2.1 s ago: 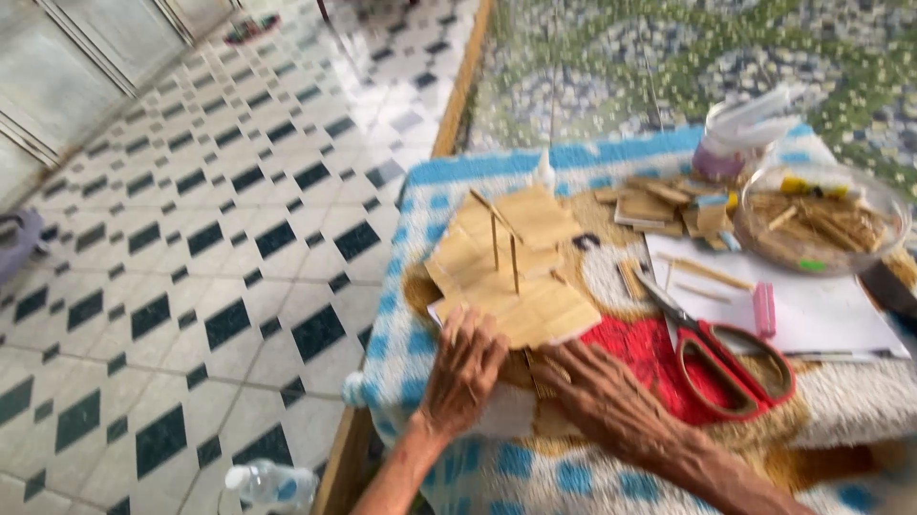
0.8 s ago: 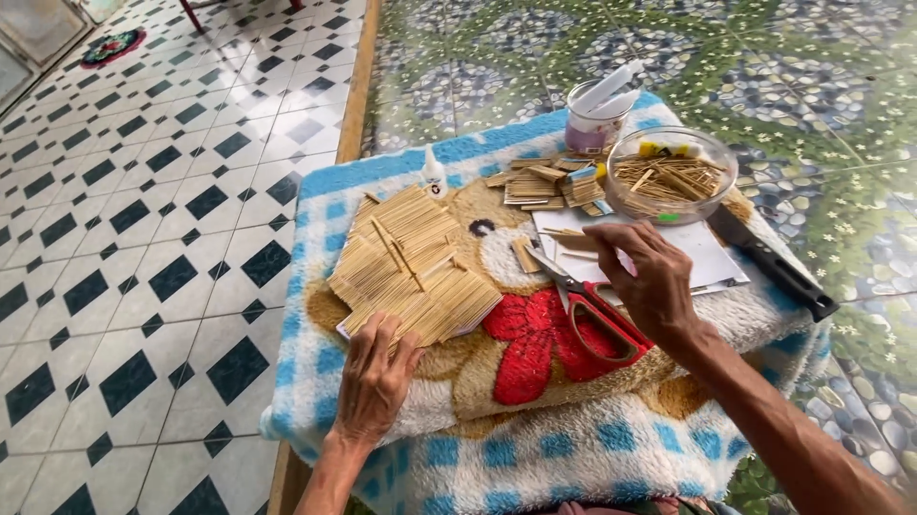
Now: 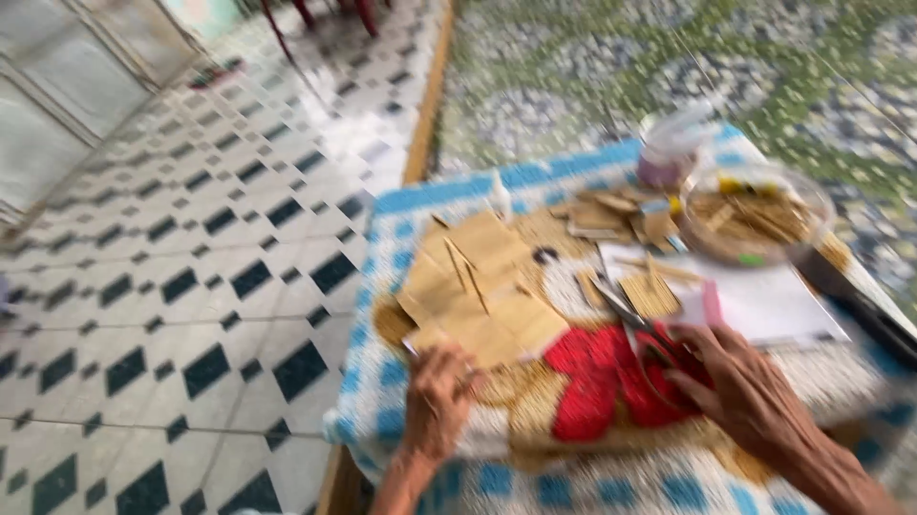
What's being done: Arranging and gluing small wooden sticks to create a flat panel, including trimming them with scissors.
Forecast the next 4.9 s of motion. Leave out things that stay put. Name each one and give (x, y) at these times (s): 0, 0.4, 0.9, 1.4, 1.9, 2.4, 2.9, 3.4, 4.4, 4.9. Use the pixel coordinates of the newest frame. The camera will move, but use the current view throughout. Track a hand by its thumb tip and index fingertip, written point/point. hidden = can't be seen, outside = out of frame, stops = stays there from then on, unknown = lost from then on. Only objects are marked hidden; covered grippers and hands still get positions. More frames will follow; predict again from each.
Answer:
red-handled scissors: (645, 332) (639, 327) (650, 339) (580, 307) (559, 299) (547, 294) (540, 293) stops
thin wooden stick: hidden hidden (481, 296) (492, 292) (492, 291) (490, 286) stops
left hand: (490, 376)/(475, 361) (482, 383)/(480, 364) (455, 298)/(459, 302) (458, 278)/(473, 292) (478, 301)/(458, 293) (476, 287)/(458, 294) (491, 282)/(473, 296) (487, 282)/(482, 299) stops
right hand: (670, 381)/(668, 337) (663, 382)/(669, 341) (688, 370)/(673, 371) (589, 302)/(581, 337) (571, 290)/(565, 331) (549, 292)/(553, 331) (538, 301)/(543, 327) stops

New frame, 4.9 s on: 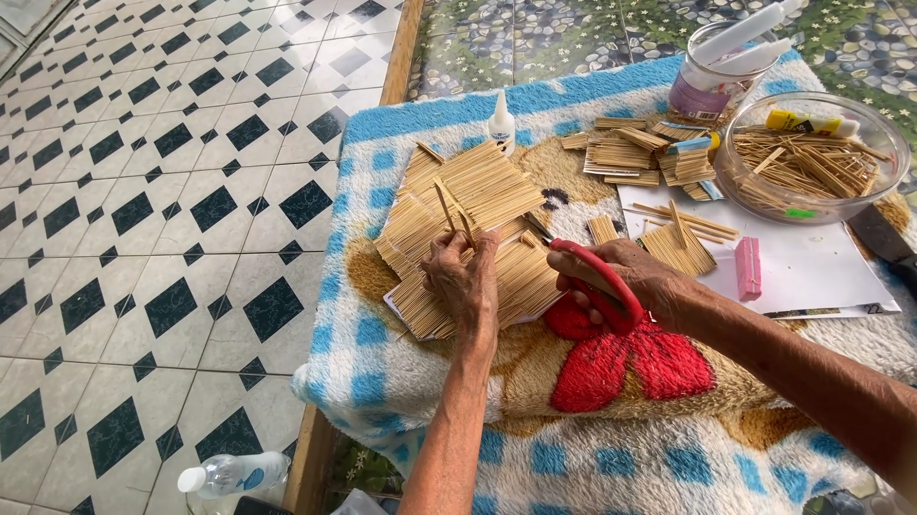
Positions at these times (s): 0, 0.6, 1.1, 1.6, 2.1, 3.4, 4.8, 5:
red-handled scissors: (562, 252) (560, 249) (561, 246) (561, 246) (592, 229) (622, 248) stops
thin wooden stick: (506, 235) (489, 228) (504, 227) (502, 225) (505, 222) (497, 246) (493, 242) (522, 248)
left hand: (495, 234)/(486, 253) (493, 239)/(478, 249) (492, 229)/(485, 248) (495, 229)/(488, 250) (494, 226)/(490, 246) (483, 249)/(471, 237) (478, 246)/(471, 239) (445, 246)/(447, 238)
right hand: (552, 260)/(557, 288) (554, 258)/(556, 282) (552, 257)/(557, 280) (548, 263)/(567, 288) (591, 249)/(603, 267) (511, 230)/(510, 244) (514, 236)/(521, 250) (529, 252)/(526, 244)

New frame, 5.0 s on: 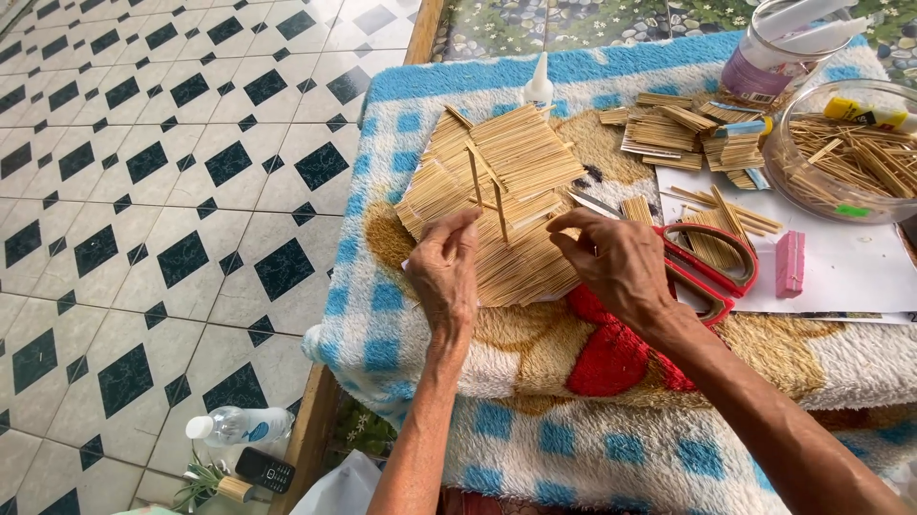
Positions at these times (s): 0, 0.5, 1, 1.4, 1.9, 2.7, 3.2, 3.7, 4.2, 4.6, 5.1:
thin wooden stick: (552, 232) (526, 240) (532, 241) (531, 239) (536, 238) (678, 272) (691, 306) (673, 303) (749, 212) hidden hidden
left hand: (471, 223)/(474, 214) (400, 219)/(406, 216) (463, 201)/(467, 189) (459, 203)/(454, 200) (463, 205)/(458, 207) (652, 280)/(658, 287) (662, 290)/(668, 297) (676, 293)/(673, 297) (697, 300)/(702, 280) (686, 318)/(693, 304) (675, 322)/(688, 316)
right hand: (559, 236)/(556, 228) (550, 242)/(557, 239) (557, 247)/(566, 241) (554, 248)/(564, 243) (560, 239)/(573, 242) (706, 276)/(705, 278) (722, 285)/(706, 280) (713, 298)/(692, 293) (774, 217)/(769, 215) outside/(906, 308) (889, 283)/(887, 279)

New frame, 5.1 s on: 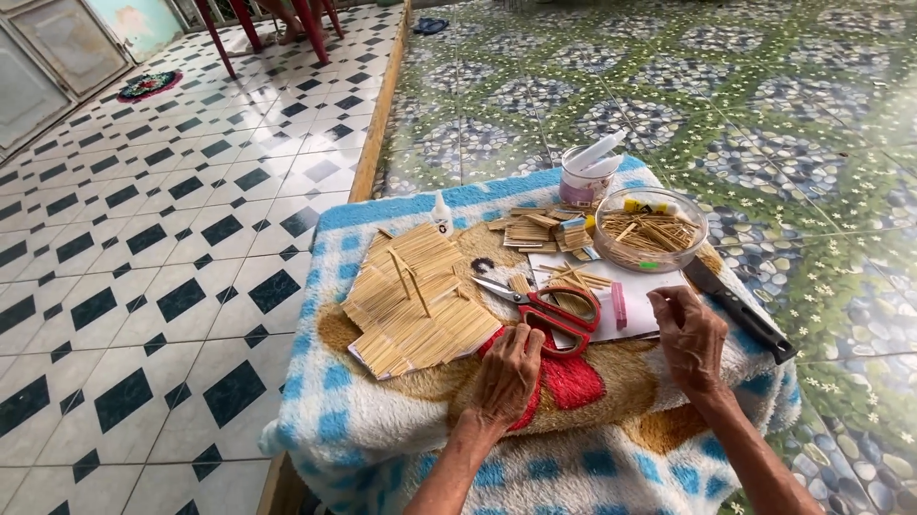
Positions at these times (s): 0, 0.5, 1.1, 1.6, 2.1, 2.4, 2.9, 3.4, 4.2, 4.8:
left hand: (535, 345)/(540, 339) (538, 350)/(540, 343) (354, 343)/(360, 333) (340, 340)/(344, 345) (340, 341)/(345, 346) (340, 341)/(343, 346) (335, 340)/(346, 346) (334, 340)/(347, 344) (332, 340)/(345, 344) (338, 336)/(344, 345)
right hand: (652, 301)/(654, 300) (648, 303)/(650, 300) (643, 302)/(648, 301) (640, 302)/(646, 303) (642, 305)/(646, 305) (644, 304)/(647, 306) (643, 305)/(646, 307) (642, 305)/(646, 306) (639, 303)/(645, 304) (571, 297)/(573, 292)

